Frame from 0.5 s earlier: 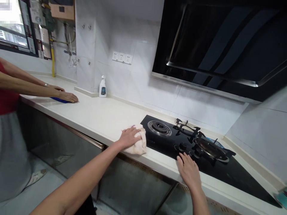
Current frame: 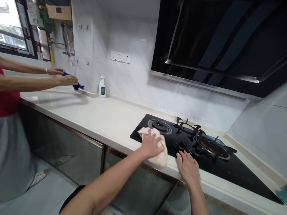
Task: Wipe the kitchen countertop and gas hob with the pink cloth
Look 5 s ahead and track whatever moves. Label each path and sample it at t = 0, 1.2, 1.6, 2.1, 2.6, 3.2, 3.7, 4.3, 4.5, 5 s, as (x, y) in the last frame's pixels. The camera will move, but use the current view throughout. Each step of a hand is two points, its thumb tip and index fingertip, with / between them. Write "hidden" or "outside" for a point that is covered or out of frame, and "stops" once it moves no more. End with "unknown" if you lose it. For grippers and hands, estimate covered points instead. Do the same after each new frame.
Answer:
pink cloth: (156, 146) (124, 143) (155, 158) (166, 166) (118, 148) (124, 149) (136, 156) (115, 139) (120, 134) (125, 132)
left hand: (164, 148)/(162, 140) (124, 137)/(125, 135) (162, 162)/(159, 154) (172, 177)/(169, 160) (120, 147)/(121, 138) (125, 144)/(125, 140) (139, 153)/(139, 148) (117, 132)/(119, 130) (123, 128)/(123, 126) (133, 132)/(130, 127)
right hand: (178, 156)/(180, 153) (178, 158)/(179, 154) (181, 158)/(179, 155) (181, 161)/(180, 155) (179, 160)/(180, 155) (179, 160)/(180, 155) (179, 161)/(180, 155) (178, 161)/(180, 156) (178, 160)/(179, 155) (162, 150)/(161, 147)

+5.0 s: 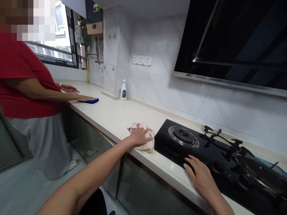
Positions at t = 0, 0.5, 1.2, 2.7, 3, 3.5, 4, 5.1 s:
pink cloth: (143, 137) (149, 134) (144, 135) (104, 129) (104, 130) (136, 155) (149, 159) (154, 144)
left hand: (152, 138)/(149, 131) (163, 139)/(159, 131) (153, 139)/(153, 133) (113, 125)/(111, 122) (111, 127)/(104, 123) (148, 159)/(142, 150) (161, 168)/(165, 157) (167, 145)/(167, 140)

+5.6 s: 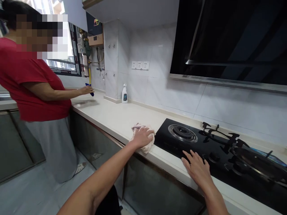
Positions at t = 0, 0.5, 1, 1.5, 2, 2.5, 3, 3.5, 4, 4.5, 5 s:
pink cloth: (144, 137) (134, 137) (144, 143) (162, 153) (178, 168) (175, 168) (165, 147) (170, 144) (191, 155) (168, 142) (178, 145)
left hand: (151, 137)/(153, 132) (144, 137)/(142, 132) (163, 150)/(160, 145) (185, 171)/(182, 157) (183, 160)/(185, 150) (150, 137)/(150, 133) (152, 139)/(152, 135) (150, 138)/(151, 134) (150, 137)/(150, 133) (149, 136)/(150, 132) (148, 135)/(150, 132)
right hand: (183, 159)/(183, 152) (182, 158)/(182, 152) (184, 158)/(184, 152) (188, 159)/(185, 152) (189, 158)/(186, 150) (181, 158)/(182, 149) (162, 138)/(163, 135) (170, 137)/(170, 135) (190, 146)/(191, 145) (160, 136)/(165, 132) (175, 137)/(177, 135)

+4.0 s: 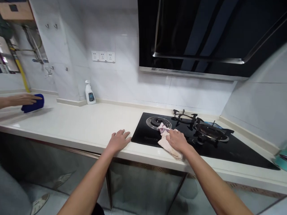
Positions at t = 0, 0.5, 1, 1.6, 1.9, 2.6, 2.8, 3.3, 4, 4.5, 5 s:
pink cloth: (170, 142) (148, 137) (158, 136) (178, 154) (186, 158) (153, 152) (148, 151) (188, 158) (222, 163) (198, 160) (159, 155)
right hand: (167, 135)/(168, 134) (140, 133)/(144, 128) (154, 131)/(155, 128) (176, 144)/(173, 140) (185, 148)/(184, 144) (147, 145)/(148, 138) (141, 146)/(141, 138) (187, 150)/(184, 144) (228, 163)/(228, 159) (200, 161)/(203, 157) (159, 157)/(161, 151)

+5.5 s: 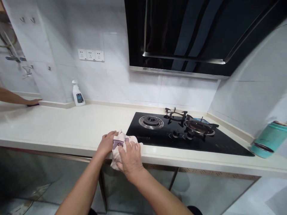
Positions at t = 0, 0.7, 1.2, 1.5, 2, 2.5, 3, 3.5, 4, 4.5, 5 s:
pink cloth: (123, 149) (142, 152) (177, 156) (197, 158) (218, 161) (206, 161) (147, 157) (134, 140) (155, 140) stops
left hand: (117, 140)/(121, 133) (119, 137)/(120, 133) (119, 137)/(120, 133) (119, 137)/(120, 133) (119, 137)/(120, 134) (120, 137)/(121, 134) (120, 138)/(121, 134) (119, 141)/(122, 135) (120, 138)/(122, 134) (135, 132)/(136, 128) (160, 139)/(158, 135)
right hand: (118, 162)/(120, 146) (143, 166)/(142, 153) (179, 167)/(179, 157) (198, 171)/(200, 159) (219, 172)/(221, 159) (203, 166)/(208, 157) (143, 163)/(145, 150) (139, 135)/(139, 130) (167, 132)/(164, 131) (163, 132)/(161, 136) (167, 131)/(166, 138)

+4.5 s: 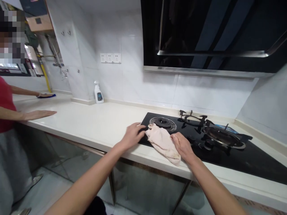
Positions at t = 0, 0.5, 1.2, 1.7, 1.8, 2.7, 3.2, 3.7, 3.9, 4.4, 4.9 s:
pink cloth: (163, 143) (164, 144) (108, 131) (130, 146) (135, 148) (151, 158) (112, 139) (111, 130) (118, 128) (132, 123) (135, 119)
left hand: (143, 132)/(146, 128) (170, 143)/(168, 139) (114, 128)/(113, 127) (133, 144)/(131, 140) (142, 148)/(139, 143) (151, 159)/(149, 150) (112, 137)/(112, 133) (116, 126)/(113, 124) (126, 127)/(122, 123) (140, 121)/(136, 118) (142, 118)/(138, 116)
right hand: (173, 136)/(171, 140) (178, 135)/(177, 143) (174, 139)/(176, 146) (174, 139)/(175, 147) (175, 138)/(176, 146) (176, 138)/(178, 147) (174, 141)/(177, 149) (165, 150)/(166, 150) (157, 154)/(159, 148) (161, 163)/(158, 148) (159, 161)/(157, 151)

